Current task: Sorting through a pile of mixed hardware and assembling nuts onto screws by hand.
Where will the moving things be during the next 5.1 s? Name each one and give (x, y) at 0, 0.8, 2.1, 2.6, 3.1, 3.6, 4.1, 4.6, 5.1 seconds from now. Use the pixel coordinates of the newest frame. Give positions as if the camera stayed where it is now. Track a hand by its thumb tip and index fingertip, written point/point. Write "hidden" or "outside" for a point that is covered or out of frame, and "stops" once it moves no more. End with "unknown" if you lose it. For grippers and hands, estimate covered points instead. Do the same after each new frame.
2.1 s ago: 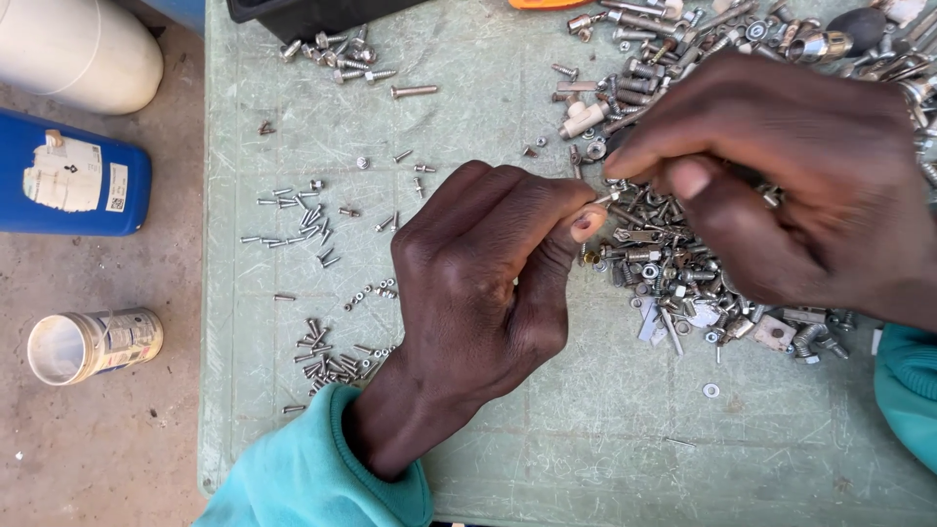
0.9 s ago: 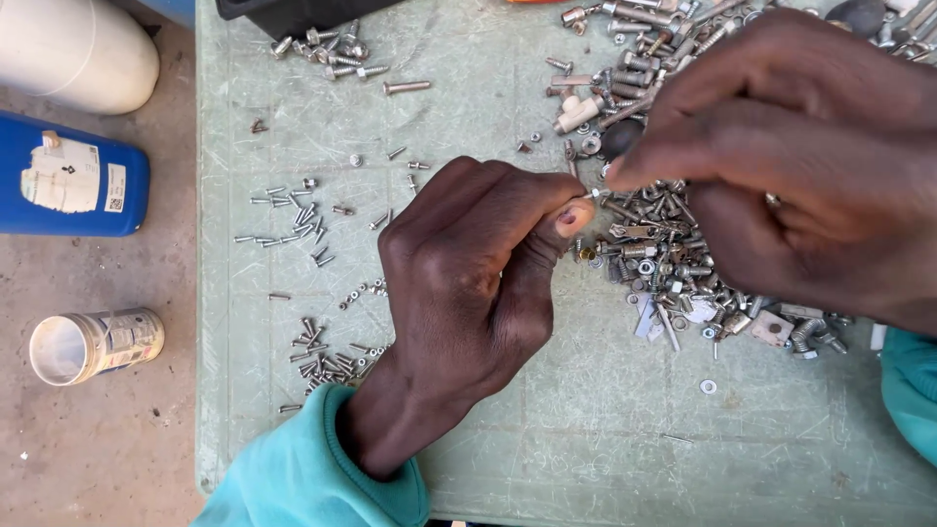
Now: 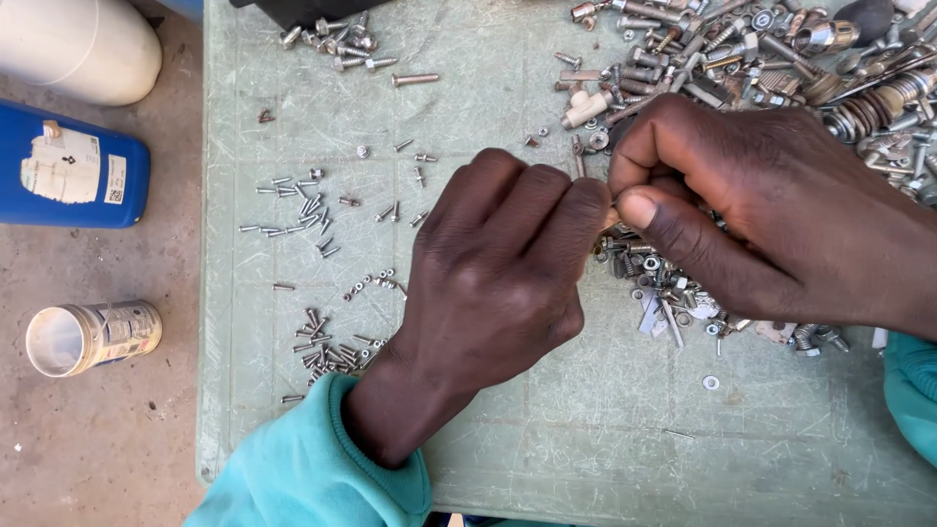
small silver screw: hidden hidden hidden hidden hidden hidden hidden (542, 192) (570, 180)
left hand: (578, 197)/(585, 216) (554, 215)/(582, 223) (551, 244)/(573, 231) (453, 277)/(493, 273) (251, 379)/(268, 375) (309, 368)/(353, 345) (323, 346)/(330, 350) (536, 197)/(531, 179) (571, 201)/(554, 181)
right hand: (633, 207)/(643, 202) (631, 173)/(665, 227) (633, 187)/(656, 231) (572, 203)/(658, 278) (459, 274)/(464, 269) (407, 315)/(421, 307) (563, 250)/(540, 229) (637, 185)/(610, 184) (611, 172)/(596, 144)

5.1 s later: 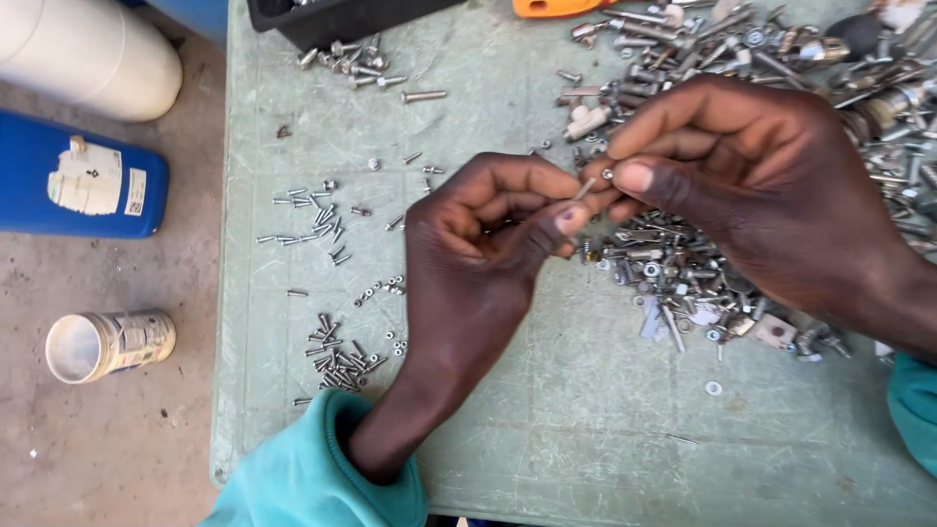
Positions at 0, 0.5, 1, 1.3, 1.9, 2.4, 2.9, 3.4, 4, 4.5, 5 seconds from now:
small silver screw: (584, 189) (599, 195) (592, 210) (605, 223) (586, 208) (588, 212) (585, 216) (594, 224) (595, 224) (569, 235) (409, 181)
small silver hex nut: (608, 174) (603, 189) (599, 205) (613, 219) (592, 206) (592, 209) (589, 214) (594, 223) (593, 223) (496, 202) (405, 182)
left hand: (585, 208)/(569, 189) (582, 215)/(572, 209) (565, 218)/(529, 224) (569, 232)/(547, 244) (557, 212)/(517, 224) (558, 218)/(514, 227) (558, 218)/(509, 228) (567, 222)/(512, 236) (566, 225)/(510, 240) (516, 270)/(448, 269) (264, 381)/(249, 384)
right hand: (623, 181)/(608, 155) (606, 208)/(607, 173) (606, 221)/(618, 178) (598, 205)/(600, 181) (681, 187)/(587, 193) (689, 187)/(600, 196) (693, 175)/(605, 197) (687, 182)/(585, 201) (696, 185)/(597, 207) (584, 264)/(574, 238) (496, 243)/(470, 215)

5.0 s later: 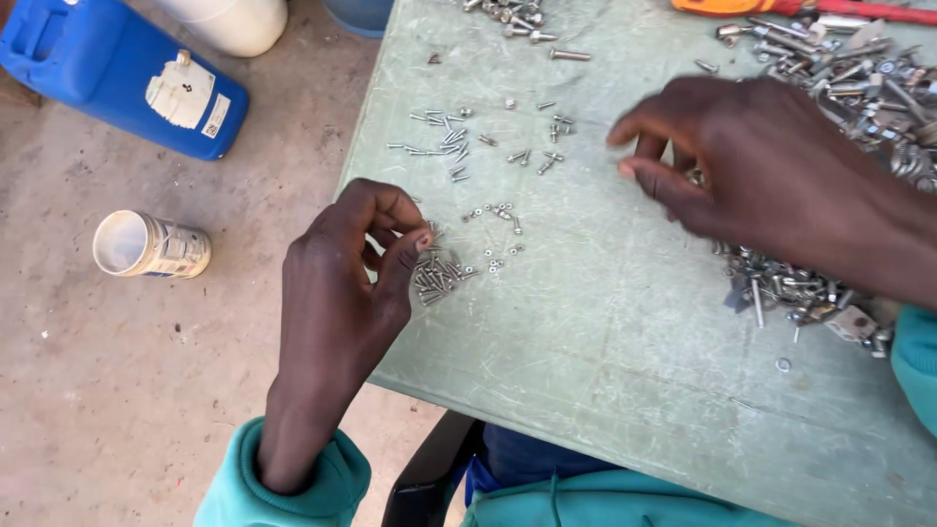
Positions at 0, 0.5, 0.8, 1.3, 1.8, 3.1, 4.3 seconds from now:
small silver screw: hidden hidden hidden (533, 221) (711, 132) (717, 132) (712, 127)
small silver hex nut: hidden hidden hidden hidden (742, 123) (712, 147) (711, 136)
left hand: (420, 236)/(413, 231) (439, 264)/(448, 266) (451, 278)/(455, 275) (513, 235)/(514, 238) (694, 136)/(696, 125) (699, 141)/(670, 141) (676, 134)/(668, 149)
right hand: (637, 177)/(617, 150) (518, 261)/(524, 260) (557, 247)/(560, 241) (696, 200)/(691, 219) (757, 129)/(736, 124) (708, 162)/(707, 139) (769, 141)/(711, 149)

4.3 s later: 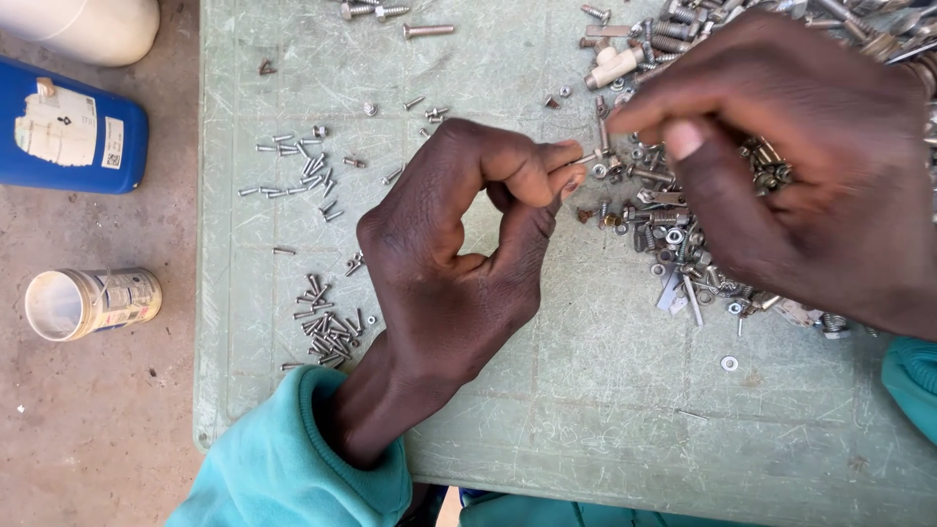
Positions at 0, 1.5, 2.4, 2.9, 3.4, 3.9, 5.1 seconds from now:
small silver screw: (589, 158) (612, 187) (588, 169) (590, 170) (592, 169) (590, 167) (441, 173)
small silver hex nut: (599, 154) (618, 188) (595, 172) (598, 172) (597, 170) (595, 170) hidden
left hand: (550, 166)/(533, 204) (596, 187)/(594, 182) (570, 168)/(565, 175) (573, 168)/(563, 173) (575, 168)/(566, 172) (571, 170)/(563, 174) (427, 174)/(444, 192)
right hand: (678, 137)/(609, 158) (617, 195)/(621, 187) (696, 155)/(610, 147) (694, 150)/(609, 142) (687, 153)/(601, 148) (690, 164)/(597, 142) (690, 165)/(624, 126)

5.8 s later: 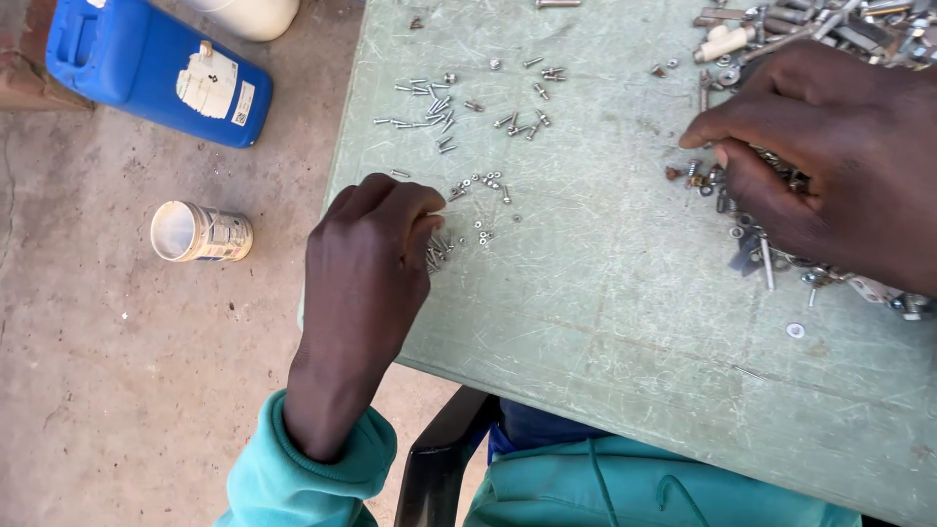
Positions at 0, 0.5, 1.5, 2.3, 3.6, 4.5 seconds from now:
small silver screw: hidden hidden (478, 232) (698, 118) (676, 146) (671, 164)
small silver hex nut: hidden hidden hidden (704, 127) (685, 141) (677, 179)
left hand: (429, 222)/(436, 216) (449, 256)/(437, 253) (462, 247)/(465, 228) (683, 127)/(674, 107) (658, 159)/(637, 151) (650, 171)/(620, 197)
right hand: (730, 137)/(685, 128) (543, 238)/(536, 230) (679, 200)/(665, 188) (715, 135)/(702, 126) (682, 158)/(693, 124) (708, 187)/(699, 187)

